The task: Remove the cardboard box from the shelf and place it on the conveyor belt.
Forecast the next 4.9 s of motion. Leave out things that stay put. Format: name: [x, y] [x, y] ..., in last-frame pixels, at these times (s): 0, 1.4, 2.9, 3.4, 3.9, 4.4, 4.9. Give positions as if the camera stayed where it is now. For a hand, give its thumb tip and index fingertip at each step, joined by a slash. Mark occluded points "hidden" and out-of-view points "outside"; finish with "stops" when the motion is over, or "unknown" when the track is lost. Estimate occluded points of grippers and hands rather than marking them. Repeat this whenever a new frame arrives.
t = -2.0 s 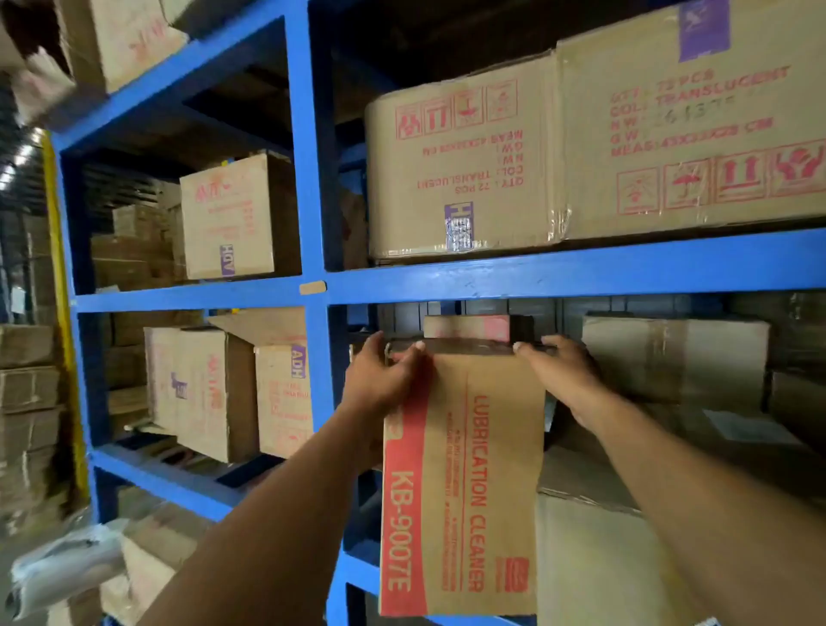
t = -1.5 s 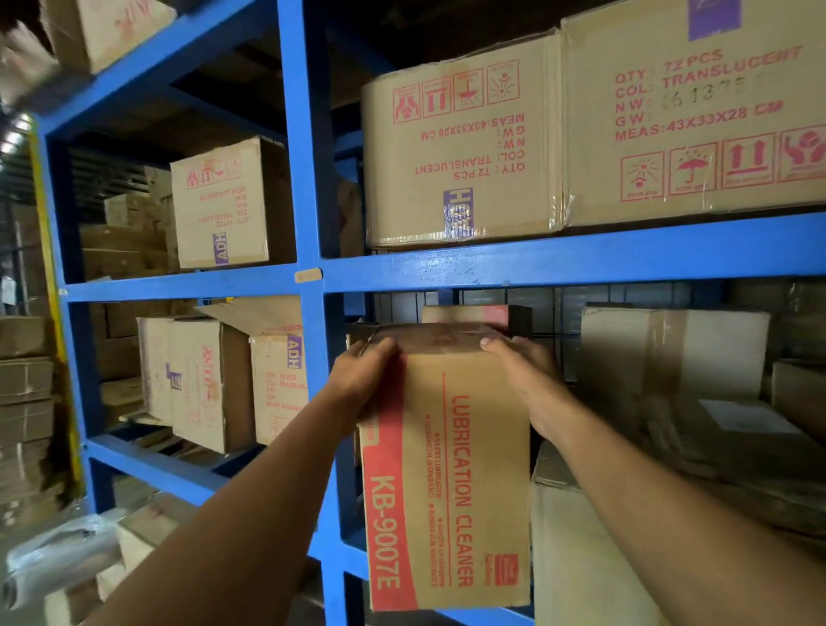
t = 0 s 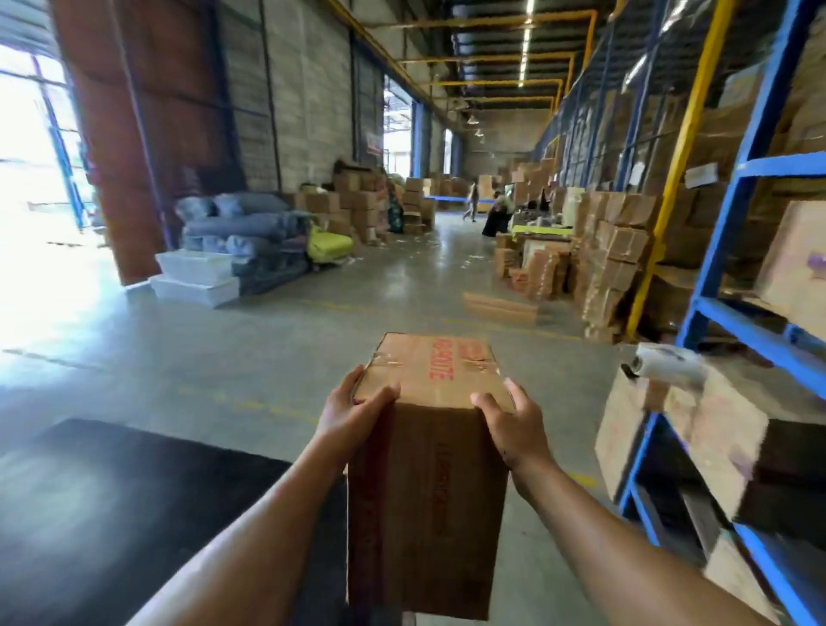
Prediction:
cardboard box with red print and brown tape: [429, 471] [270, 520] [193, 527] [176, 529] [179, 509] [172, 488] [172, 488]
left hand: [400, 386]/[367, 364] [235, 517]/[201, 501] [167, 507]/[109, 509] [177, 493]/[103, 512] [214, 445]/[144, 443] [516, 381]/[482, 361] outside
right hand: [474, 393]/[500, 377] [357, 449]/[358, 447] [256, 444]/[253, 419] [240, 429]/[237, 409] [282, 412]/[281, 392] [541, 391]/[541, 367] outside

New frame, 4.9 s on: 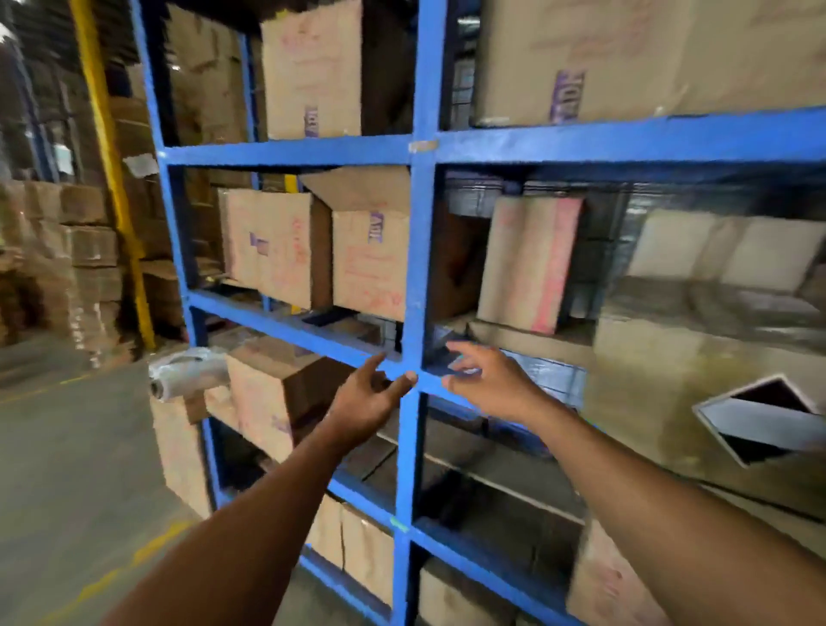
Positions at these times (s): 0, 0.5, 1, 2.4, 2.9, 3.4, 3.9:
cardboard box with black-and-white diamond label: [716, 394] [737, 384] [733, 389] [540, 520] hidden hidden outside
left hand: [420, 375]/[391, 354] [677, 312]/[617, 294] [662, 320]/[610, 303] [391, 542]/[306, 504] unknown
right hand: [441, 384]/[442, 350] outside outside [600, 447]/[572, 398] outside outside outside

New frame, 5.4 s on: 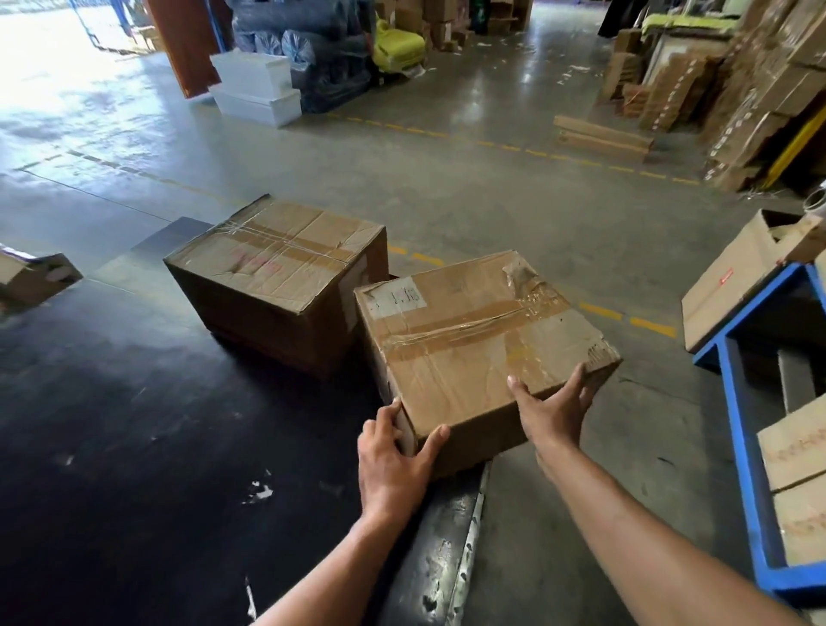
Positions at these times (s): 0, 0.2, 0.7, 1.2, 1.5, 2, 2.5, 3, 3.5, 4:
cardboard box with black-and-white diamond label: [478, 355] [491, 358] [497, 359] [526, 386] [562, 323] [165, 307] [164, 362] [196, 381] [160, 382] [160, 382]
left hand: [445, 429]/[402, 403] [463, 434]/[445, 421] [411, 346]/[366, 327] [461, 395]/[431, 354] [509, 360]/[440, 301] outside [38, 436]/outside [153, 446]/[84, 457] [368, 254]/[340, 220] outside
right hand: [512, 376]/[583, 364] [503, 380]/[586, 371] [562, 378]/[603, 353] [602, 436]/[648, 404] [692, 354]/[730, 306] [292, 270]/[313, 198] [220, 303]/[224, 261] [257, 335]/[251, 302] [414, 264]/[406, 227] unknown

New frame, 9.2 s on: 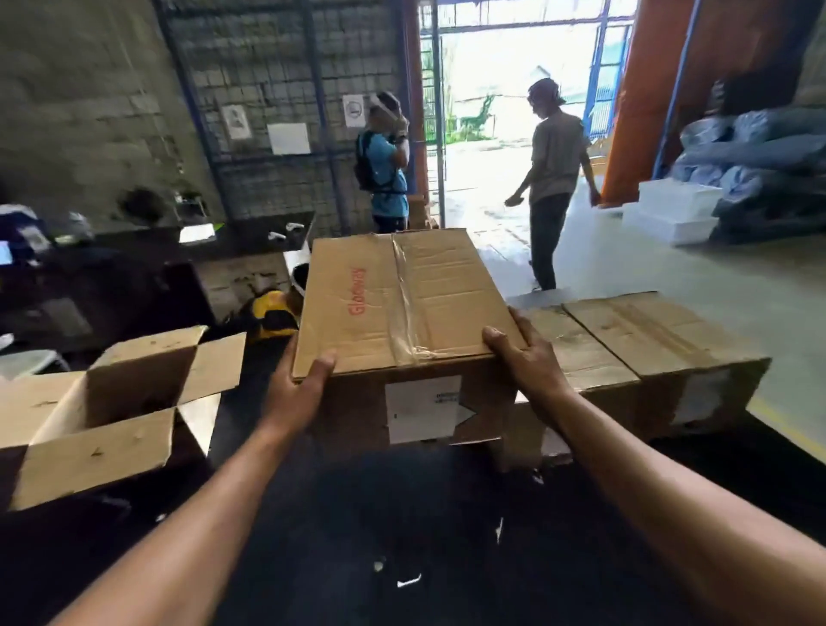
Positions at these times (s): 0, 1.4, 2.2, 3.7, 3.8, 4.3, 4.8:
Glodway cardboard box with clear tape: [407, 336] hidden hidden hidden hidden hidden [432, 468]

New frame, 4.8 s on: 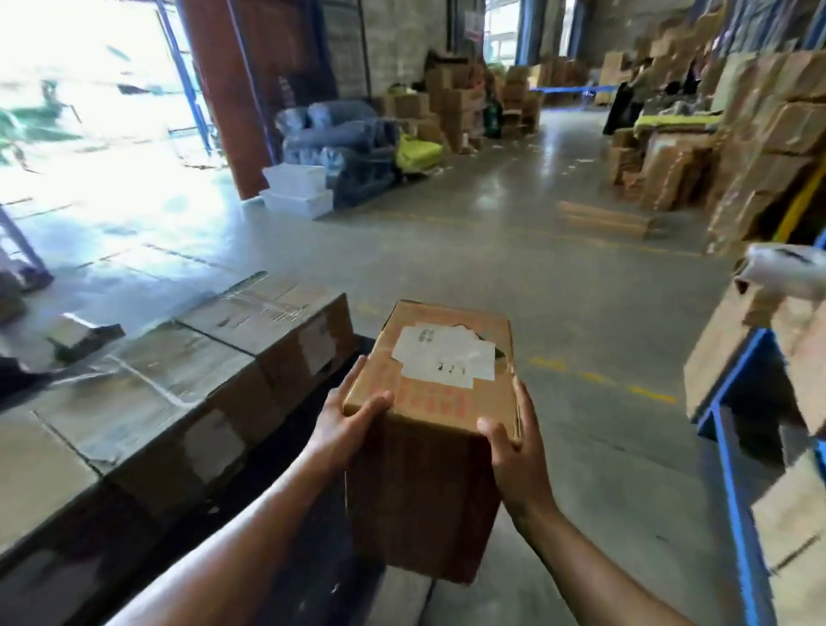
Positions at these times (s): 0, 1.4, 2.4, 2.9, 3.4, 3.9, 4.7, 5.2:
cardboard box with red stripe and torn white label: [432, 439] [382, 395] outside outside outside outside hidden hidden
left hand: [390, 392]/[369, 352] [308, 372]/[295, 409] outside outside outside [273, 375]/[226, 314] unknown
right hand: [478, 417]/[506, 370] [458, 344]/[457, 353] [112, 340]/[122, 302] outside outside [370, 360]/[390, 302] unknown

